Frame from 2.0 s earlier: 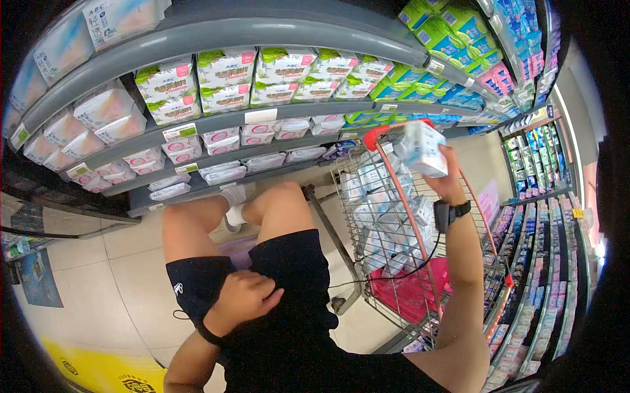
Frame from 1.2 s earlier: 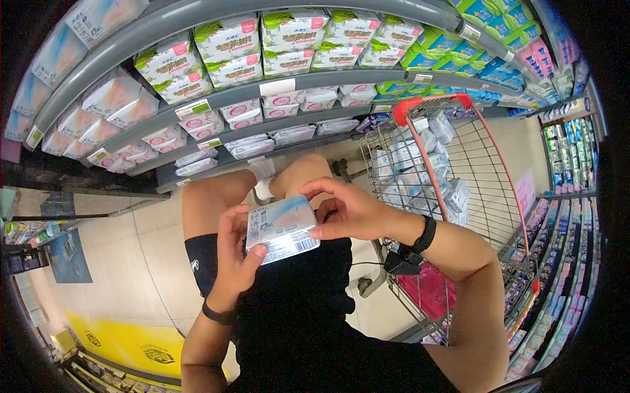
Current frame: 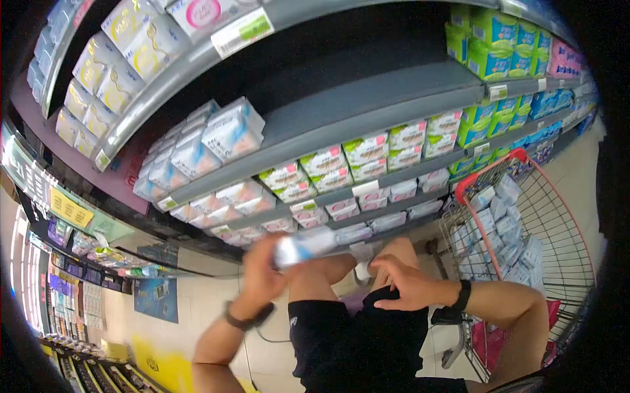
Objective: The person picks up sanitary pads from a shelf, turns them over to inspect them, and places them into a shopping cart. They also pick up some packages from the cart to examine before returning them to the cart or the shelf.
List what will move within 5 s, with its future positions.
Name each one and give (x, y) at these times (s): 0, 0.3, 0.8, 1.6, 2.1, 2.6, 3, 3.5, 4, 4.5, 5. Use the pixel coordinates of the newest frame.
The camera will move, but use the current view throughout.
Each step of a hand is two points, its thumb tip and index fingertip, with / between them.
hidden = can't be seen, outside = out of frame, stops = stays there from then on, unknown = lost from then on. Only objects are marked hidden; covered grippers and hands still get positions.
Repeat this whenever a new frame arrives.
white and blue sanitary pad pack: (303, 247) (217, 111) (223, 90) (230, 101) (241, 109) (246, 114) (246, 112) stops
left hand: (302, 263)/(286, 239) (201, 135)/(199, 106) (223, 99)/(218, 75) (221, 111)/(226, 90) (232, 104)/(234, 95) (245, 107)/(241, 90) (243, 108)/(243, 90) (256, 93)/(242, 87) (248, 103)/(242, 87) (243, 108)/(248, 90) (246, 107)/(247, 89)
right hand: (378, 306)/(375, 264) (387, 306)/(377, 276) (397, 310)/(384, 269) (400, 303)/(388, 267) (400, 303)/(391, 272) (402, 300)/(391, 276) (402, 302)/(395, 277) stops

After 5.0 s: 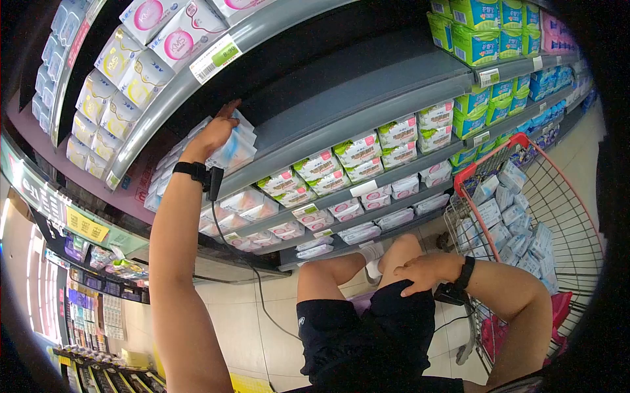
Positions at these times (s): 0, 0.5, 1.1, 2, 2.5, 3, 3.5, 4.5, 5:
left hand: (237, 122)/(238, 104) (241, 135)/(234, 110) (236, 124)/(232, 102) (240, 109)/(236, 103) (225, 107)/(223, 114) (273, 271)/(278, 282) (356, 348)/(339, 347) (327, 386)/(335, 361) (343, 368)/(343, 352)
right hand: (402, 297)/(397, 275) (402, 298)/(396, 276) (402, 298)/(396, 275) (403, 296)/(396, 275) (404, 297)/(398, 277) (402, 294)/(400, 275) (385, 300)/(398, 292) (549, 224)/(555, 223) (542, 238)/(545, 217)

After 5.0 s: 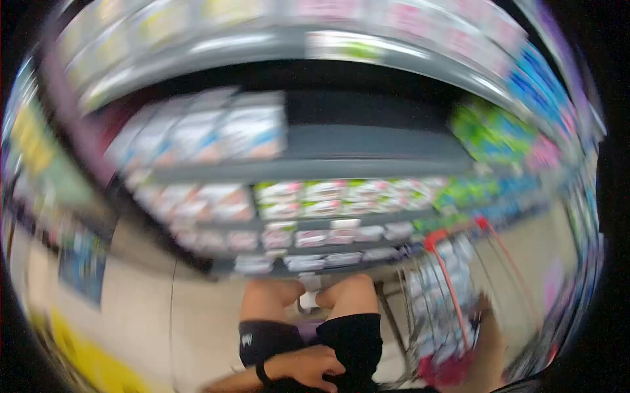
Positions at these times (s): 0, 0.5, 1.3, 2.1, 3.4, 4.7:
white and blue sanitary pad pack: hidden hidden (463, 293) (332, 309) (349, 311) (344, 313)
left hand: (335, 390)/(331, 375) (238, 362)/(265, 360) (227, 354)/(262, 346) (283, 298)/(289, 317) outside/(328, 381) outside/(326, 384)
right hand: (477, 300)/(482, 284) (502, 283)/(508, 267) (466, 304)/(463, 284) (353, 313)/(324, 291) (367, 316)/(341, 297) (361, 317)/(337, 296)

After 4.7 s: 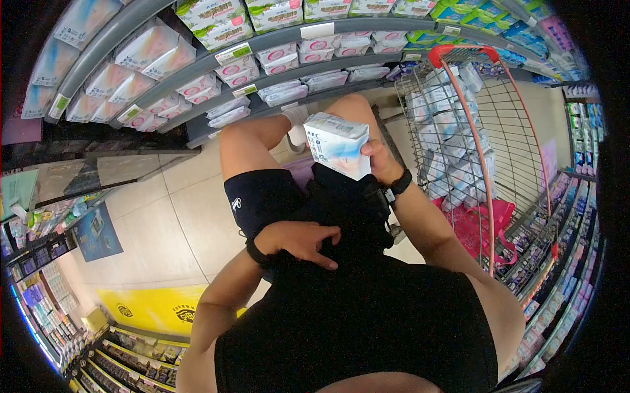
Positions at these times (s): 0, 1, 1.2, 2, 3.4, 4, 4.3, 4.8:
white and blue sanitary pad pack: (338, 145) (342, 147) (347, 141) (302, 146) outside outside stops
left hand: (332, 268)/(334, 245) (321, 295)/(348, 261) (324, 293)/(351, 261) (285, 174)/(270, 156) (244, 226)/(275, 203) (284, 229)/(309, 207) (314, 233)/(334, 212) (336, 215)/(351, 205)
right hand: (362, 150)/(324, 122) (367, 150)/(327, 127) (381, 134)/(323, 119) (318, 150)/(313, 111) unknown

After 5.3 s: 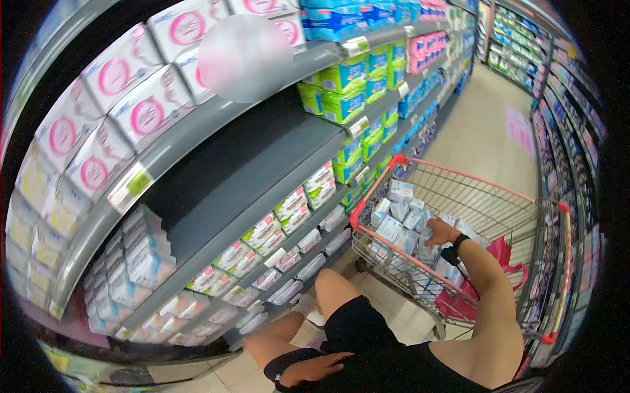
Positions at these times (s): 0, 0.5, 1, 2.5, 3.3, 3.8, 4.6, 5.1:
white and blue sanitary pad pack: (429, 237) (394, 233) (275, 333) (299, 335) (302, 332) stops
left hand: (343, 365)/(354, 354) (330, 366)/(338, 352) (322, 388)/(337, 373) outside/(350, 381) outside/(337, 392) outside outside outside
right hand: (427, 245)/(429, 225) (408, 222)/(384, 220) (275, 315)/(256, 321) (300, 319)/(285, 329) (302, 316)/(288, 326) stops

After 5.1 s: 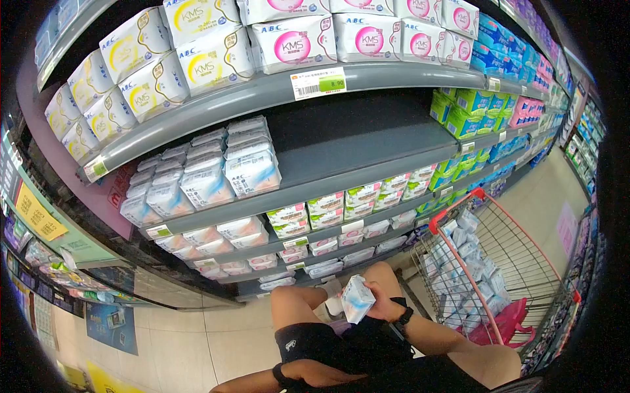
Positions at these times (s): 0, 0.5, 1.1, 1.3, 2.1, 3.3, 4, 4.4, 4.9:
white and blue sanitary pad pack: (356, 299) (357, 299) (361, 299) (362, 299) (362, 298) (366, 298) (365, 297) (364, 298) (374, 302)
left hand: (343, 384)/(361, 377) (343, 384)/(362, 375) (333, 392)/(363, 376) (329, 384)/(350, 378) (370, 388)/(396, 366) (367, 387)/(395, 364) (359, 382)/(383, 369) (350, 389)/(380, 370) (353, 384)/(382, 365)
right hand: (366, 282)/(346, 289) (366, 281)/(346, 289) (372, 281)/(351, 284) (371, 282)/(349, 287) (373, 279)/(351, 286) (375, 279)/(355, 287) (374, 278)/(354, 285) (373, 280)/(353, 287) (385, 285)/(364, 288)

